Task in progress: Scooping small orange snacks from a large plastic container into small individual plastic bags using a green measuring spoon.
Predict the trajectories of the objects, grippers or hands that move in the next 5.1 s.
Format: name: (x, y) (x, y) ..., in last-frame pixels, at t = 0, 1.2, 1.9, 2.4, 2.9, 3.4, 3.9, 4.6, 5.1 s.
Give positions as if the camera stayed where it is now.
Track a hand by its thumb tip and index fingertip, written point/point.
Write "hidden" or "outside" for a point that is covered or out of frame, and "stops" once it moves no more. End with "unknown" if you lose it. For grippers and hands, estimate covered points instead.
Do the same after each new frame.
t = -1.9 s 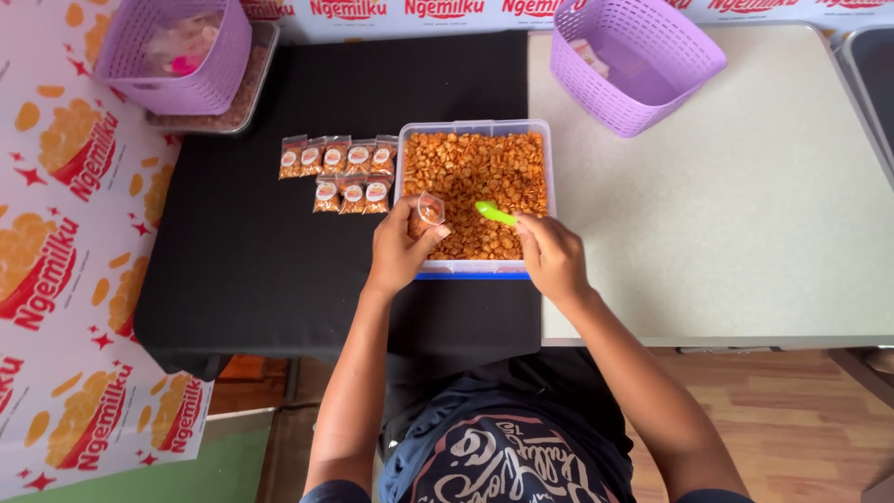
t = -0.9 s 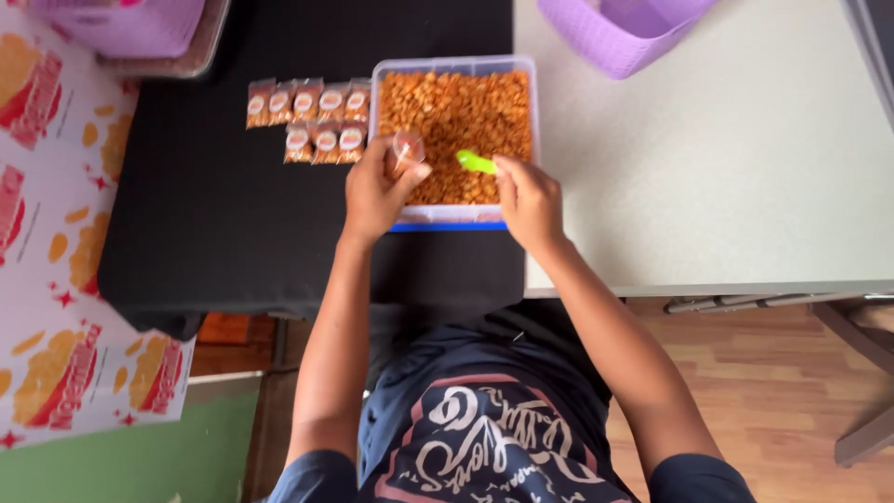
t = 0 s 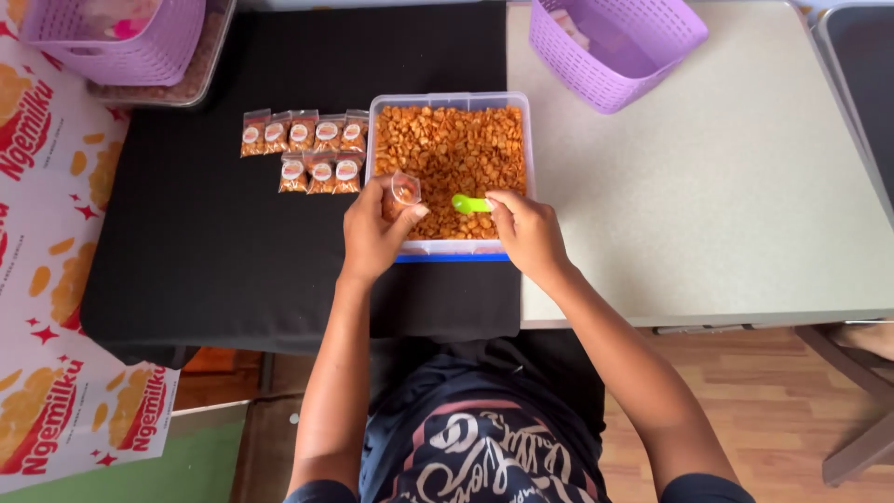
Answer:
green measuring spoon: (478, 205) (466, 177) (445, 194) (446, 194) (440, 198) (472, 158) (445, 169) (473, 202) (474, 189)
small clear zip bag: (402, 194) (411, 164) (394, 177) (395, 179) (393, 179) (404, 179) (407, 184) (394, 183) (389, 186)
left hand: (433, 209)/(406, 186) (437, 167)/(431, 155) (418, 179)/(410, 174) (416, 181)/(407, 175) (418, 182)/(407, 176) (431, 191)/(412, 179) (435, 194)/(415, 180) (420, 188)/(404, 172) (422, 192)/(399, 179)
right hand: (494, 205)/(486, 198) (484, 161)/(477, 161) (457, 181)/(453, 180) (460, 179)/(456, 178) (453, 185)/(450, 184) (501, 145)/(494, 143) (470, 160)/(463, 155) (498, 199)/(482, 197) (489, 184)/(481, 177)

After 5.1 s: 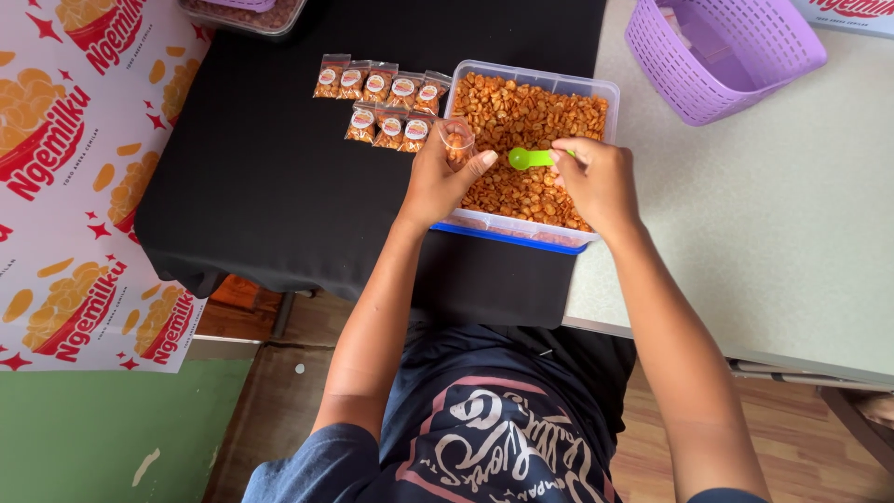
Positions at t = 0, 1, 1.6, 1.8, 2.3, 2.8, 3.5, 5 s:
green measuring spoon: (539, 158) (508, 162) (534, 122) (524, 126) (511, 131) (558, 130) (575, 193) (577, 185)
small clear zip bag: (457, 141) (451, 143) (463, 142) (467, 144) (469, 146) (458, 130) (486, 153) (504, 164)
left hand: (490, 152)/(468, 136) (486, 141)/(450, 127) (490, 146)/(472, 141) (493, 149)/(475, 148) (510, 163)/(480, 142) (472, 152)/(471, 131) (501, 180)/(495, 143) (525, 169)/(518, 155)
right hand: (557, 155)/(549, 146) (524, 157)/(521, 152) (568, 117)/(560, 109) (551, 126)/(544, 112) (541, 130)/(529, 118) (598, 136)/(597, 119) (606, 176)/(611, 195) (508, 172)/(511, 151)

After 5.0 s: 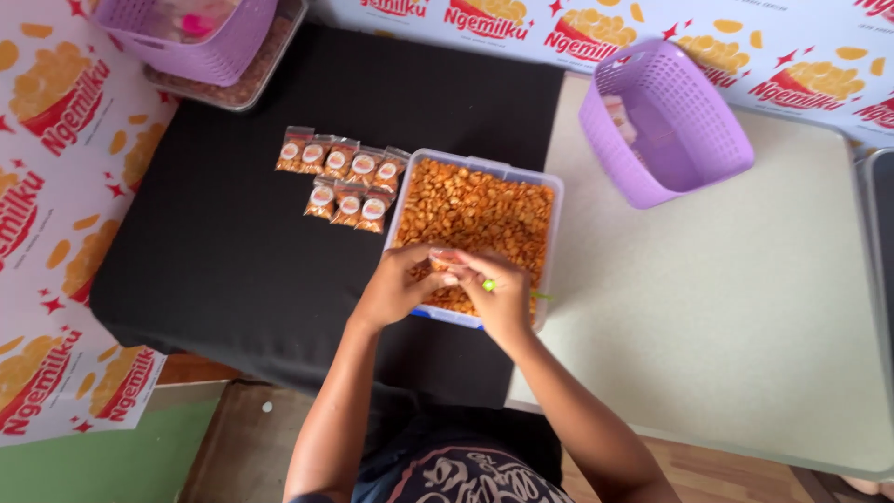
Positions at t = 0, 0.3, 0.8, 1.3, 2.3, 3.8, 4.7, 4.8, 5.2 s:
small clear zip bag: (444, 265) (448, 266) (444, 259) (448, 261) (450, 282) stops
left hand: (461, 277)/(455, 262) (466, 281)/(461, 261) (456, 269)/(462, 248) (457, 271)/(463, 252) (448, 271)/(454, 264) (440, 267)/(444, 265) (454, 294)/(456, 268) stops

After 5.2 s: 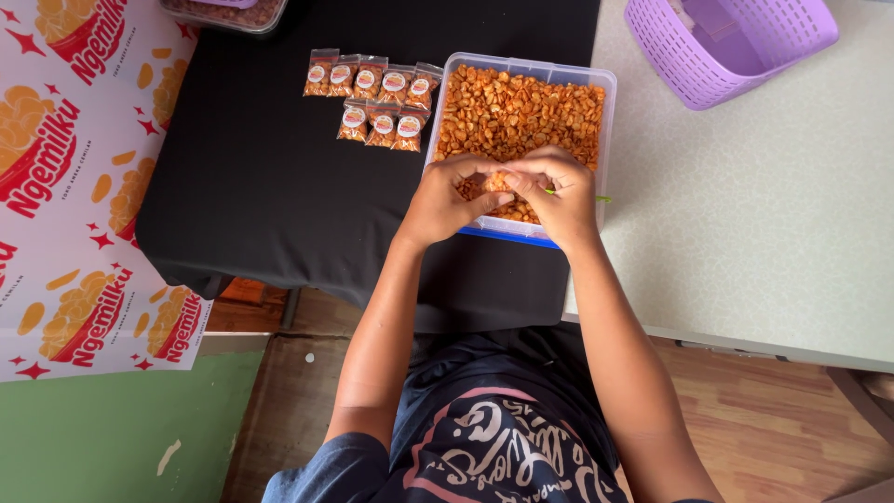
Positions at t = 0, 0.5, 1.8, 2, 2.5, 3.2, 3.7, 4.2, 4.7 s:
small clear zip bag: (499, 183) (498, 187) (326, 114) (330, 119) stops
left hand: (510, 200)/(508, 167) (508, 203)/(513, 155) (326, 112)/(312, 104) (317, 114)/(314, 109) (328, 119)/(323, 115) (394, 136)/(338, 97) (408, 133)/(377, 96) (514, 130)/(505, 88) (513, 134)/(507, 103)
right hand: (502, 174)/(507, 164) (512, 172)/(513, 171) (508, 174)/(506, 159) (509, 174)/(507, 161) (509, 173)/(506, 161) (507, 173)/(504, 161) (505, 177)/(503, 164) (572, 142)/(572, 132) (710, 62)/(718, 53)

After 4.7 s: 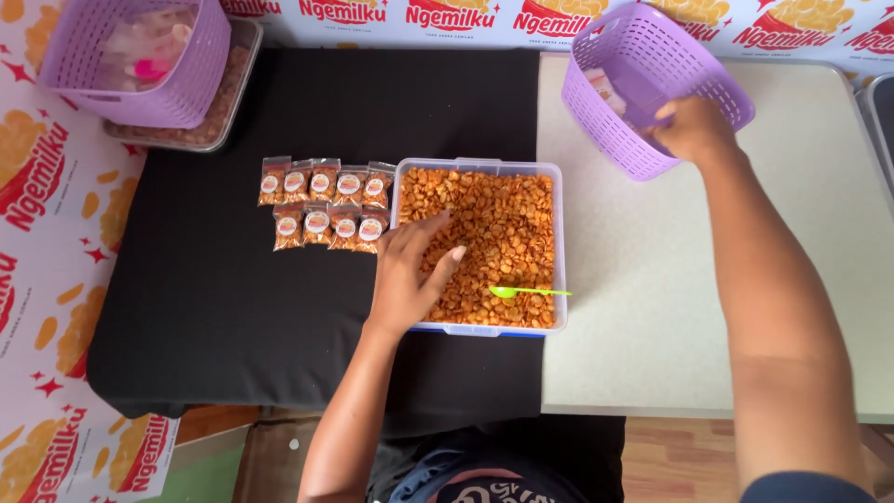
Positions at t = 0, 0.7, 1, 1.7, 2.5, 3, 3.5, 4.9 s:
small clear zip bag: hidden hidden hidden (662, 104) (466, 277) (458, 291) (462, 292) (449, 299)
left hand: (459, 251)/(450, 218) (459, 253)/(447, 219) (458, 250)/(446, 216) (457, 248)/(448, 218) (468, 282)/(482, 259) (463, 294)/(464, 286) (470, 301)/(444, 291) (474, 322)/(440, 298)
right hand: (647, 131)/(654, 120) (654, 129)/(649, 133) (653, 138)/(651, 136) (660, 103)/(660, 102) (463, 276)/(464, 271) (471, 286)/(465, 278) (471, 298)/(465, 267) (471, 303)/(452, 297)

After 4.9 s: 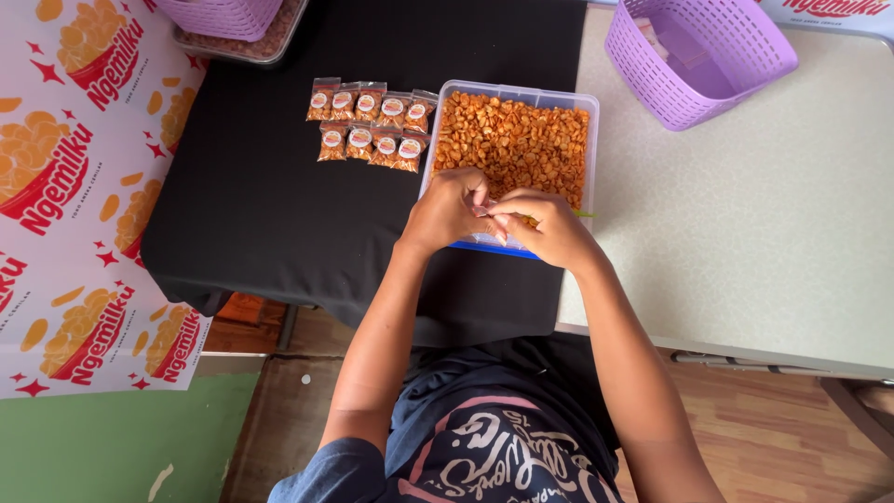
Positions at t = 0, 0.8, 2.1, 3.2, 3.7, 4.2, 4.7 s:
left hand: (503, 236)/(475, 208) (512, 248)/(500, 193) (509, 234)/(507, 171) (510, 234)/(512, 182) stops
right hand: (503, 215)/(487, 206) (501, 224)/(483, 205) (515, 206)/(517, 205) (509, 208)/(495, 207) (511, 206)/(496, 211) (505, 208)/(498, 209) (505, 209)/(496, 202)

